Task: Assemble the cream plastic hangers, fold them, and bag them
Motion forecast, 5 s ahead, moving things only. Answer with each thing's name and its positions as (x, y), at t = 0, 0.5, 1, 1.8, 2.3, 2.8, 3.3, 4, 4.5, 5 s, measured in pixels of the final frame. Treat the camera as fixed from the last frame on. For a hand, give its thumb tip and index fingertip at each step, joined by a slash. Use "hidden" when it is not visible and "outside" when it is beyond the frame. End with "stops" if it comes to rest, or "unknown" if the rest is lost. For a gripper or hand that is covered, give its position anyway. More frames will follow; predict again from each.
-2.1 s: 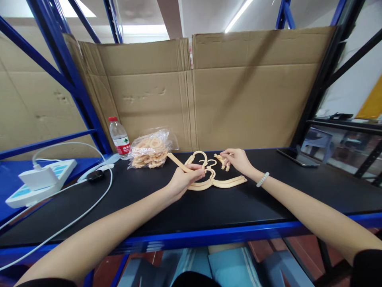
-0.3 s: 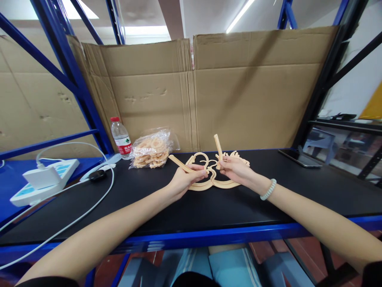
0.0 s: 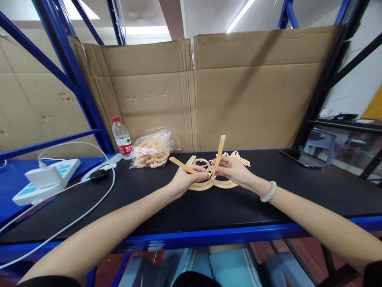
cream plastic hanger: (196, 172) (199, 174) (207, 174) (206, 161) (212, 180) (211, 187) (211, 185) stops
cream hanger arm: (219, 155) (219, 156) (221, 158) (224, 164) (229, 183) (228, 190) (227, 187) (227, 186) (229, 185) hidden
left hand: (209, 176)/(207, 173) (210, 178)/(208, 174) (210, 176)/(207, 174) (190, 160)/(188, 157) (189, 184)/(187, 180) (191, 195)/(188, 191) (191, 190)/(186, 186) (191, 189)/(192, 183) (187, 166)/(187, 165) (187, 166)/(186, 163)
right hand: (214, 170)/(212, 164) (214, 171)/(211, 166) (212, 176)/(214, 170) (232, 167)/(230, 163) (238, 185)/(239, 179) (240, 191)/(242, 184) (238, 188)/(241, 182) (239, 184)/(239, 180) (221, 161)/(221, 162) (200, 167)/(198, 167)

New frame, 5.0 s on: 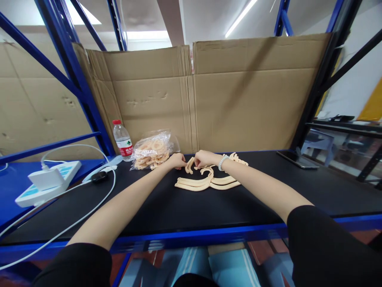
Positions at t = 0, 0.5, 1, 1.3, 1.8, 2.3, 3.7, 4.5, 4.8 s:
cream hanger arm: (187, 163) (184, 163) (187, 161) (194, 159) (195, 167) (197, 173) (190, 167) (181, 164) (183, 165)
cream hanger hook: (198, 164) (212, 144) (224, 153) (221, 152) (219, 161) (215, 162) (207, 160) (195, 155) (196, 156)
left hand: (187, 167)/(186, 164) (182, 169)/(183, 168) (182, 167)/(184, 165) (201, 168)/(197, 165) (204, 176)/(202, 172) (206, 180)/(204, 175) (209, 179)/(202, 174) (200, 170)/(197, 167) (201, 170)/(197, 167)
right hand: (200, 169)/(198, 168) (211, 143)/(210, 144) (229, 148)/(226, 152) (220, 164)/(221, 156) (217, 171)/(217, 172) (215, 174)/(215, 175) (213, 167)/(210, 164) (223, 169)/(221, 169) (221, 165)/(219, 167)

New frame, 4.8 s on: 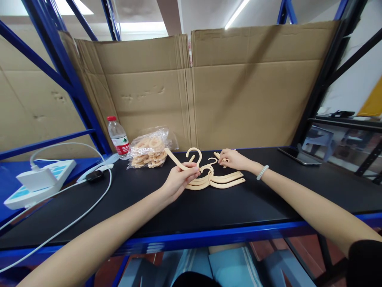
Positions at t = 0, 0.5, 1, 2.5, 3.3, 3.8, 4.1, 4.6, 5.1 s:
cream hanger arm: (180, 164) (181, 166) (183, 167) (186, 168) (193, 181) (196, 194) (202, 194) (202, 187) (191, 187)
cream hanger hook: (195, 154) (198, 156) (199, 160) (201, 158) (208, 165) (210, 175) (210, 177) hidden hidden
cream hanger arm: (219, 156) (222, 156) (220, 149) (222, 159) (227, 181) (228, 193) (219, 191) (216, 186) (228, 186)
left hand: (200, 169)/(196, 166) (203, 172)/(200, 169) (206, 176)/(202, 173) (207, 176)/(201, 174) (189, 183)/(186, 179) (197, 199)/(199, 184) (211, 199)/(209, 180) (207, 190)/(205, 176) (190, 162)/(188, 161)
right hand: (221, 163)/(219, 165) (230, 143)/(225, 146) (217, 164)/(216, 160) (212, 175)/(214, 168) (235, 182)/(235, 180) (233, 191)/(229, 181) (213, 194)/(212, 178) (211, 180)/(211, 166) (213, 161)/(209, 162)

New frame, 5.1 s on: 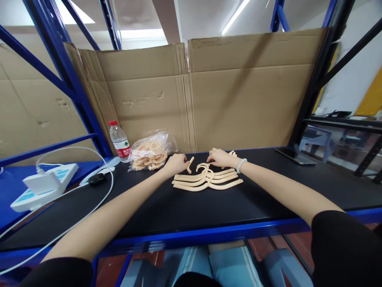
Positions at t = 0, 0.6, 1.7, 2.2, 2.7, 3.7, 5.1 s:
cream hanger arm: (189, 164) (188, 155) (189, 175) (189, 181) (191, 183) (187, 173) (187, 168)
cream hanger hook: (211, 160) (215, 153) (213, 164) (213, 166) (209, 165) (211, 163) (197, 165)
left hand: (189, 163)/(187, 163) (188, 160)/(188, 159) (201, 182)/(193, 178) (201, 184)/(191, 183) (202, 187)/(192, 185) (203, 182)/(193, 180) (204, 180)/(198, 176)
right hand: (212, 162)/(208, 163) (218, 151)/(213, 151) (210, 179)/(209, 179) (212, 178)/(212, 178) (210, 179)/(210, 180) (208, 176)/(210, 177) (222, 155)/(219, 156)

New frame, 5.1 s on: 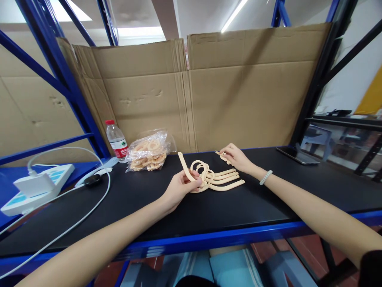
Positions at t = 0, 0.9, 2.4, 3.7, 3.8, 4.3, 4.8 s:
cream hanger arm: (187, 170) (185, 169) (180, 176) (179, 177) (179, 177) (179, 175) (181, 171)
cream hanger hook: (198, 166) (195, 167) (195, 177) (191, 176) (190, 176) (193, 170) (198, 162)
cream hanger arm: (223, 156) (212, 160) (216, 162) (213, 167) (211, 167) (209, 166) (222, 175)
left hand: (205, 182)/(199, 177) (203, 181)/(199, 179) (204, 187)/(201, 183) (203, 188)/(200, 183) (203, 187)/(199, 183) (203, 182)/(198, 179) (192, 173)/(186, 172)
right hand: (223, 155)/(220, 156) (210, 179)/(208, 173) (208, 180)/(206, 175) (206, 183)/(205, 178) (206, 184)/(205, 180) (203, 183)/(206, 181) (226, 177)/(227, 173)

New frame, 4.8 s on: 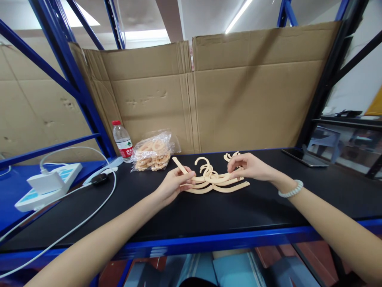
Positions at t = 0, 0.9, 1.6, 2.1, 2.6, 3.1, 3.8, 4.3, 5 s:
cream plastic hanger: hidden (212, 173) (210, 164) (210, 160) (209, 156) stops
cream plastic hanger: hidden (213, 176) (211, 166) (210, 163) (210, 159) stops
cream plastic hanger: (213, 183) (213, 181) (211, 169) (211, 165) (210, 161) (208, 158) stops
cream hanger arm: (196, 191) (199, 189) hidden hidden hidden hidden (197, 159) stops
cream hanger arm: (232, 189) (224, 189) (224, 175) (224, 169) stops
cream hanger arm: (186, 171) (199, 195) (204, 175) (203, 172) (204, 167) (201, 166) stops
cream hanger hook: (203, 163) (211, 176) (209, 163) (208, 160) (207, 156) stops
cream hanger arm: (227, 175) (227, 196) (220, 175) (225, 174) (225, 174) (220, 165) stops
pile of small cream clips: (233, 157) (233, 157) (233, 157) (233, 151) (243, 150) (247, 153) (249, 155) (246, 155) (247, 153)
left hand: (196, 173)/(190, 172) (202, 197)/(200, 184) (211, 176)/(203, 164) (209, 174)/(202, 163) (209, 168)/(202, 159) (207, 168)/(202, 156) (196, 172)/(200, 168) (196, 172)/(199, 170) (197, 169)/(200, 170)
right hand: (231, 178)/(231, 174) (225, 192)/(219, 180) (213, 178)/(215, 163) (229, 157)/(223, 155) (242, 152)/(238, 152) (227, 163)/(225, 161) (252, 150)/(252, 153) (248, 154)/(250, 156) (244, 148)/(249, 150)

